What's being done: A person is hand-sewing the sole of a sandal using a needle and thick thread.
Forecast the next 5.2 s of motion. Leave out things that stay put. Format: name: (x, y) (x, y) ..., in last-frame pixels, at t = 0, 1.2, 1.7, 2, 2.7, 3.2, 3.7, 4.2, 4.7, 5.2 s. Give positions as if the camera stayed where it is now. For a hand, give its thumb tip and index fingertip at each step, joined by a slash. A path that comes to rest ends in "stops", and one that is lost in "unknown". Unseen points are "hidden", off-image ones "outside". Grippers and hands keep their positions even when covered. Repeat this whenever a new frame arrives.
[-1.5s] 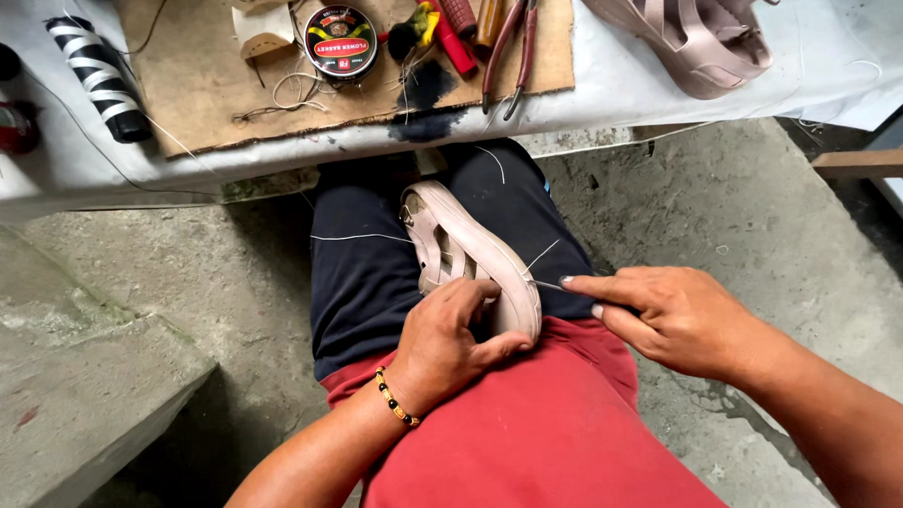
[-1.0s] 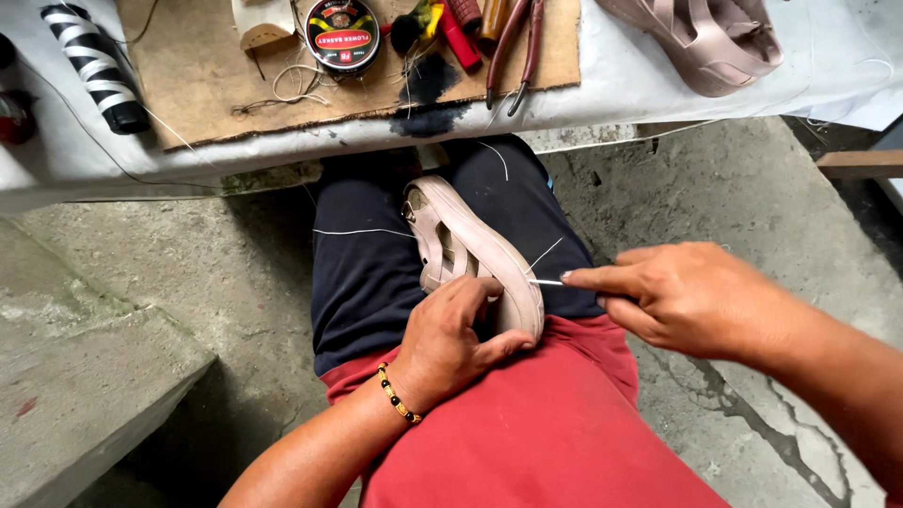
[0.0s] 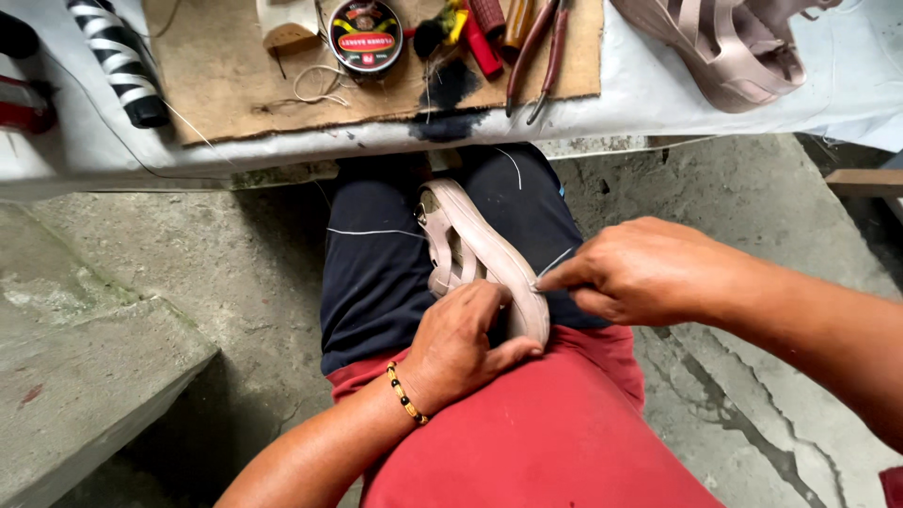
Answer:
pink strappy sandal: (480, 257) (488, 269) stops
stitching awl needle: (557, 288) (590, 273) (569, 286) (558, 288) (594, 283) (592, 277) (574, 295) (581, 275) (586, 281) (596, 292)
thick white thread: (374, 231) (325, 234) (317, 233) (312, 224) (322, 215) (338, 219) (380, 233) (413, 238) (360, 226) (345, 226)
left hand: (543, 347)/(508, 305) (439, 257)/(438, 277) (451, 277)/(474, 274) (457, 283)/(469, 290) (446, 278)/(465, 279) (456, 280)/(463, 275) (324, 209)/(328, 192) (398, 250)/(407, 230) (429, 278)/(433, 265) (422, 260)/(423, 248)
right hand: (575, 293)/(546, 296) (606, 281)/(579, 269) (593, 302)/(574, 286) (580, 305)/(561, 287) (566, 303)/(618, 288) (609, 277)/(602, 289) (542, 327)/(559, 310) (596, 283)/(579, 271) (603, 289)/(588, 280) (614, 299)/(592, 302)

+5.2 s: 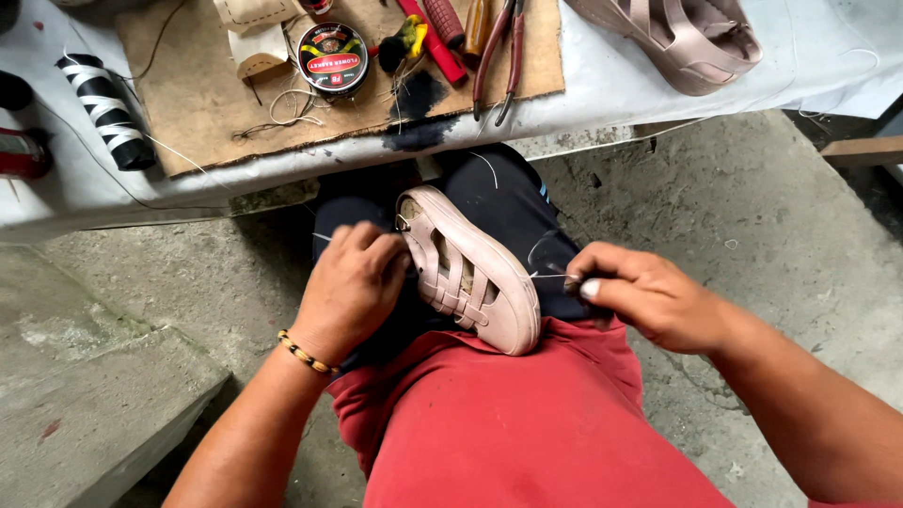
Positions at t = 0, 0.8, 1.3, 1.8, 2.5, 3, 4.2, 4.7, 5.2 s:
pink strappy sandal: (471, 271) (492, 300) (499, 294) (470, 269) stops
stitching awl needle: (573, 279) (543, 241) (558, 251) (609, 208) (557, 290) (562, 290) (574, 293) (557, 291) (562, 281)
thick white thread: (325, 237) (358, 245) (362, 244) (341, 242) (389, 250) (394, 252) (337, 262) (393, 268) (396, 268)
left hand: (404, 264)/(404, 252) (529, 222)/(539, 217) (557, 211)/(563, 201) (415, 271)/(418, 255) (404, 261)/(373, 261) (406, 263)/(381, 260) (449, 293)/(438, 267) (396, 275)/(374, 274) (376, 267)/(357, 274)
right hand: (591, 285)/(570, 290) (525, 282)/(509, 273) (545, 265)/(532, 232) (616, 226)/(607, 194) (513, 316)/(544, 305) (543, 302)/(545, 312) (555, 291)/(558, 301) (514, 307)/(547, 296) (527, 308)/(535, 270)

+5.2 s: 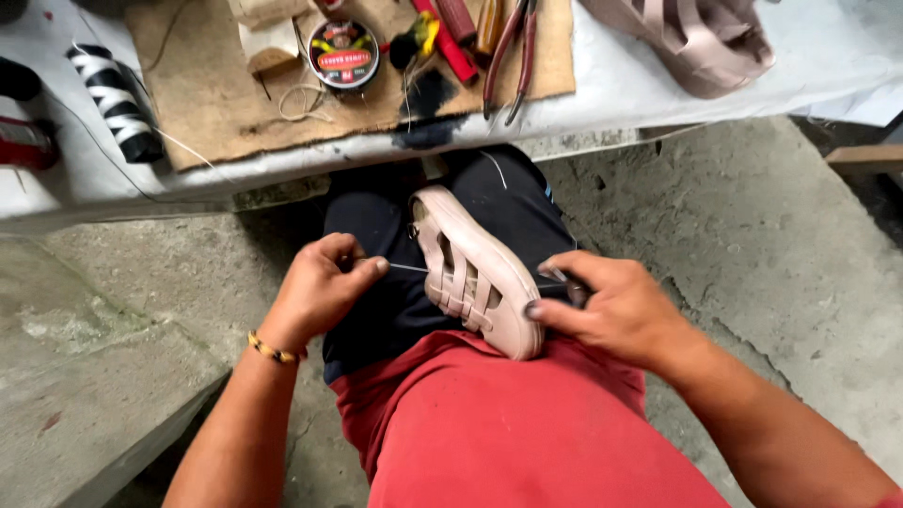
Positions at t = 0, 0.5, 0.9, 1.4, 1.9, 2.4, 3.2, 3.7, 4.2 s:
stitching awl needle: (570, 284) (586, 263) (575, 302) (575, 296) (565, 288) (547, 289) (591, 266) (597, 258) (596, 256)
thick white thread: (404, 267) (363, 235) (363, 235) (363, 235) (363, 235) (363, 235) (363, 235) (369, 259) (372, 274)
left hand: (382, 265)/(363, 272) (530, 338)/(501, 295) (530, 350)/(497, 305) (531, 348)/(497, 306) (535, 345)/(497, 302) (529, 345)/(493, 308) (389, 298)/(391, 278) (354, 261)/(350, 254) (390, 282)/(390, 271)
right hand: (534, 310)/(542, 272) (601, 287)/(588, 257) (615, 330)/(576, 298) (616, 316)/(579, 290) (614, 300)/(570, 282) (590, 294)/(549, 290) (603, 275)/(578, 255) (609, 263)/(586, 245) (607, 262)/(589, 245)

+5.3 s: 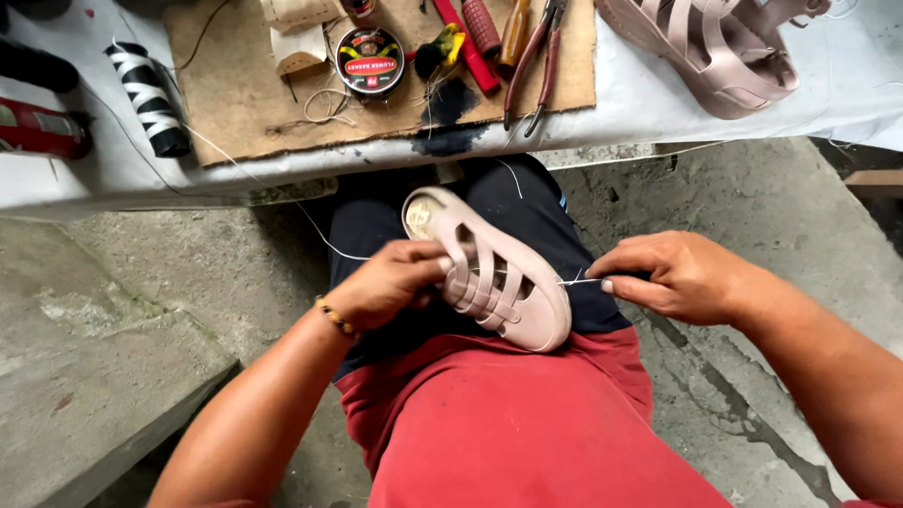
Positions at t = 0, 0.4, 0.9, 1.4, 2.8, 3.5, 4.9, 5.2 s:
pink strappy sandal: (490, 271) (491, 288) (484, 289) (492, 287) stops
stitching awl needle: (595, 279) (582, 294) (570, 297) (593, 295) (585, 296) (590, 302) (588, 285) (589, 289)
thick white thread: (336, 250) (336, 248) (326, 243) (335, 240) (405, 256) (422, 259) (365, 248) (368, 249)
left hand: (454, 263)/(476, 251) (460, 308)/(505, 291) (461, 307)/(481, 302) (479, 312)/(507, 299) (362, 236)/(353, 213) (424, 262)/(424, 232) (436, 284)/(440, 263) (439, 284)/(443, 262)
right hand: (608, 287)/(591, 277) (608, 304)/(588, 288) (589, 310)/(577, 295) (575, 315)/(623, 299) (597, 307)/(583, 293) (612, 311)/(592, 305) (609, 295)/(590, 283) (602, 291)/(579, 287)

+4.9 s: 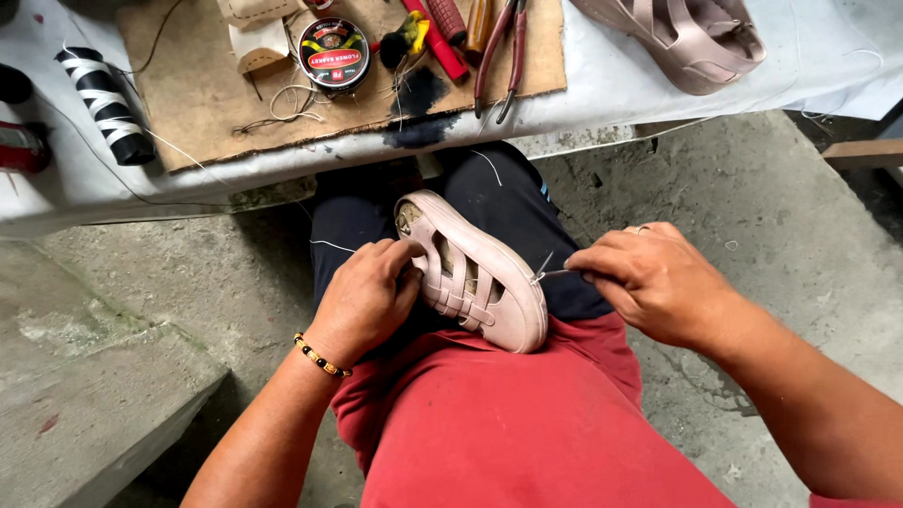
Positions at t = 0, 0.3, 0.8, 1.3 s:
stitching awl needle: (567, 271) (568, 275) (575, 283) (609, 293)
thick white thread: (336, 246) (338, 246) (339, 248) (355, 261)
left hand: (417, 279)/(420, 258) (420, 279)/(423, 256) (420, 278)/(435, 239) (525, 294)/(538, 256)
right hand: (589, 279)/(569, 269) (581, 275)/(558, 273) (590, 289)/(574, 280) (635, 295)/(596, 288)

